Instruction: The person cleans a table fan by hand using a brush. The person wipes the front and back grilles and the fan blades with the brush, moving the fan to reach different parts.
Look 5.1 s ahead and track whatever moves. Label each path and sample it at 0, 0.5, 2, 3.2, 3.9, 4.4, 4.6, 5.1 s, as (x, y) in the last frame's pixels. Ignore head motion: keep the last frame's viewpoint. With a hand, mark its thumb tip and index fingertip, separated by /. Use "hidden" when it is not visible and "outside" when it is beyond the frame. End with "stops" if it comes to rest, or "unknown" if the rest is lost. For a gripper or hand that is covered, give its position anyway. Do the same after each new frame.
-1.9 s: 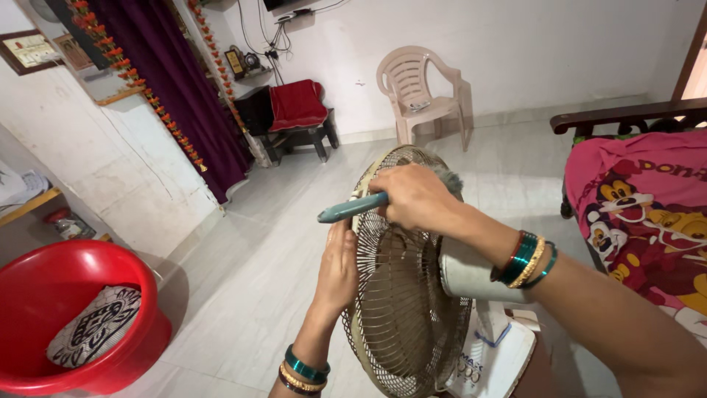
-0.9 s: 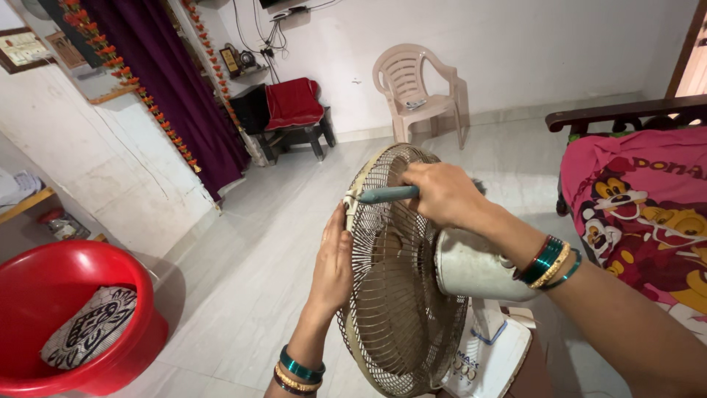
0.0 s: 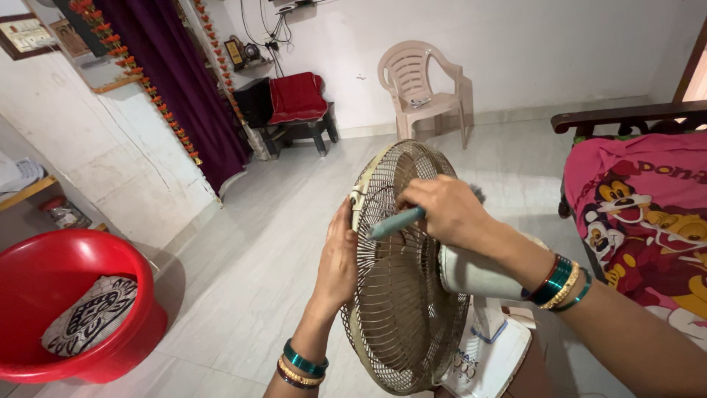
teal-handled paintbrush: (422, 212) (420, 216) (556, 192) (477, 197) (448, 224) (448, 217) (484, 223) (564, 355)
cream table fan: (431, 269) (429, 270) (440, 261) (438, 259) (434, 256) (433, 258) (434, 259) (448, 255)
left hand: (349, 229)/(347, 198) (343, 227)/(347, 199) (362, 230)/(352, 196) (353, 225)/(341, 197) (353, 230)/(341, 201) (352, 231)/(338, 201) (352, 233)/(339, 202) (350, 246)/(336, 216)
right hand: (412, 216)/(406, 207) (407, 212)/(398, 205) (526, 203)/(532, 191) (455, 193)/(459, 195) (429, 219)/(413, 205) (430, 212)/(417, 195) (463, 212)/(455, 203) (568, 336)/(540, 332)

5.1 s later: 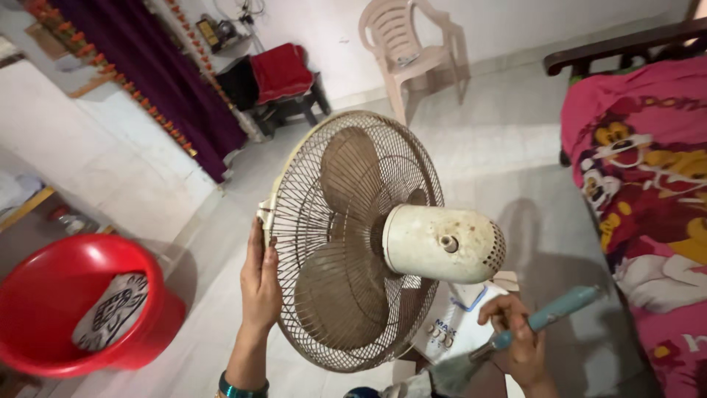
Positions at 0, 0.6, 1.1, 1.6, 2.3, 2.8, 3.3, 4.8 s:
teal-handled paintbrush: (513, 334) (523, 345) (496, 331) (470, 351) (478, 355) (477, 346) (481, 326) (381, 315)
cream table fan: (380, 243) (394, 243) (409, 239) (413, 242) (414, 239) (402, 236) (374, 236) (341, 246)
left hand: (270, 248)/(256, 218) (265, 260)/(250, 230) (276, 272)/(260, 248) (277, 287)/(258, 260) (321, 304)/(255, 270) (322, 308)/(253, 275) (321, 314)/(251, 285) (319, 326)/(245, 293)
right hand: (516, 315)/(491, 311) (510, 340)/(505, 324) (482, 333)/(487, 312) (452, 348)/(450, 333) (462, 357)/(457, 342) (457, 346)/(457, 335) (462, 327)/(465, 310) (374, 304)/(370, 291)

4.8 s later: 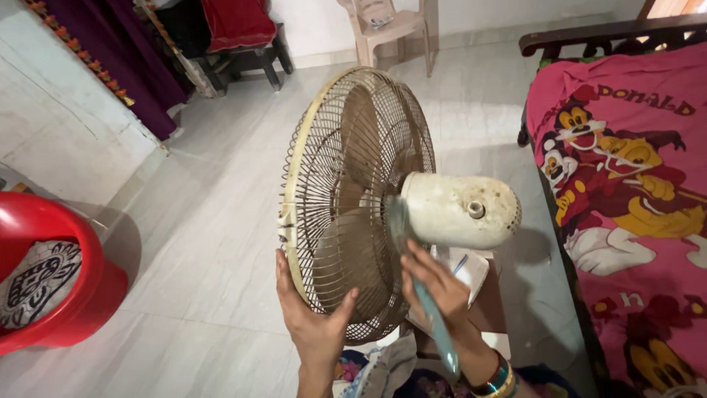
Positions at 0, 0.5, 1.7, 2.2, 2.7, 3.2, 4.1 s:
teal-handled paintbrush: (418, 279) (455, 290) (447, 268) (492, 206) (444, 220) (450, 304) (463, 328)
cream table fan: (389, 210) (401, 207) (404, 204) (412, 208) (395, 211) stops
left hand: (355, 290)/(279, 257) (356, 287)/(286, 255) (348, 265)/(282, 226) (274, 245)/(218, 219) (368, 335)/(294, 299) (327, 302)/(283, 270) (287, 284)/(271, 259)
right hand: (407, 269)/(407, 255) (443, 281)/(440, 268) (433, 266)/(432, 258) (478, 199)/(485, 180) (431, 216)/(434, 193) (443, 302)/(439, 288) (452, 319)/(453, 307)

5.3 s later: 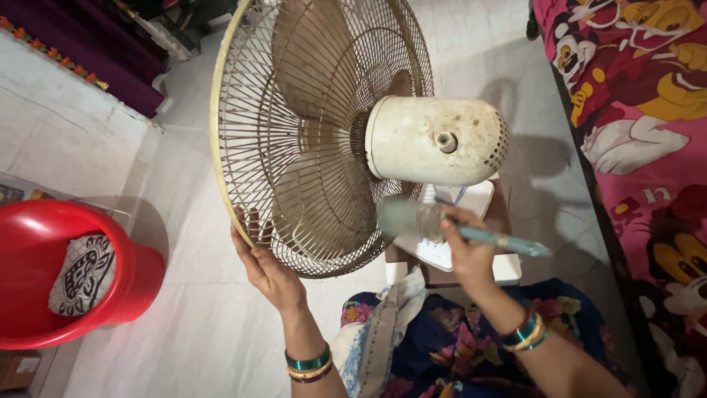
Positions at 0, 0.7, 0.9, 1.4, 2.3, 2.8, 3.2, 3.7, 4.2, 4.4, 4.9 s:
teal-handled paintbrush: (455, 230) (425, 277) (419, 295) (434, 295) (448, 234) (442, 262) (428, 292) (388, 285) (382, 267) (382, 267) (372, 278)
left hand: (253, 246)/(232, 220) (252, 242)/(230, 218) (261, 252)/(216, 242) (340, 280)/(315, 251) (292, 279)/(275, 243) (291, 275)/(278, 245) (298, 272)/(276, 252) (303, 276)/(270, 275) (330, 293)/(312, 300) (340, 287)/(333, 290) (319, 271)/(312, 273)
right hand: (440, 228)/(441, 218) (413, 276)/(411, 265) (406, 292)/(403, 282) (422, 289)/(421, 274) (429, 226)/(429, 222) (422, 244)/(416, 243) (408, 283)/(405, 280) (377, 270)/(368, 258) (364, 258)/(356, 251) (370, 260)/(355, 250) (359, 271)/(342, 252)

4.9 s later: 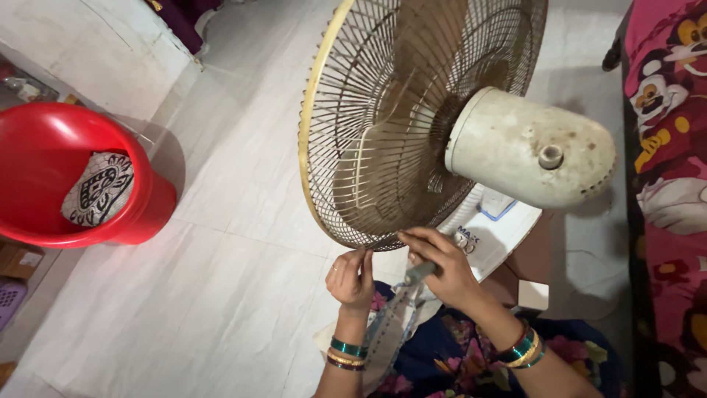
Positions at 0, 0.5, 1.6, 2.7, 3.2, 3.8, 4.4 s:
teal-handled paintbrush: (425, 269) (432, 271) (430, 272) (435, 277) (438, 269) (433, 251) (412, 269)
left hand: (368, 248)/(363, 247) (377, 249)/(371, 250) (387, 247)/(383, 240) (394, 250)/(391, 236) (400, 254)/(397, 237) (390, 265)/(384, 257) (386, 250)/(315, 239)
right hand: (411, 258)/(400, 235) (420, 257)/(411, 237) (419, 258)/(410, 238) (416, 268)/(400, 241) (416, 257)/(407, 238) (424, 242)/(411, 218) (402, 268)/(388, 248)

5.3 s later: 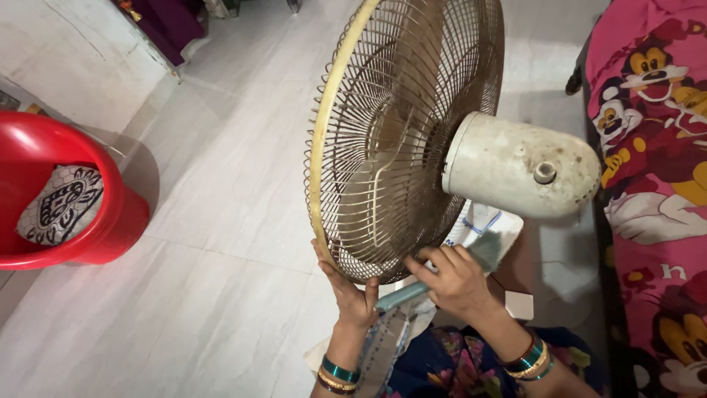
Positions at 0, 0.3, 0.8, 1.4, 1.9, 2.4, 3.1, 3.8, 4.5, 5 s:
teal-handled paintbrush: (435, 279) (438, 291) (437, 314) (463, 304) (471, 317) (450, 339) (444, 318) (462, 303) (440, 329) (485, 302)
left hand: (377, 276)/(318, 262) (377, 273)/(319, 261) (378, 272)/(323, 261) (378, 273)/(323, 259) (377, 274)/(323, 264) (369, 273)/(316, 260) (365, 266)/(316, 244) (371, 261)/(316, 236) (369, 264)/(318, 237) (375, 268)/(320, 245)
right hand: (419, 275)/(407, 257) (429, 290)/(414, 269) (432, 287)/(413, 258) (465, 285)/(439, 283) (440, 320)/(448, 316) (424, 333)/(422, 327) (422, 316)/(421, 311) (448, 300)/(444, 281) (426, 330)/(423, 318) (466, 310)/(479, 301)

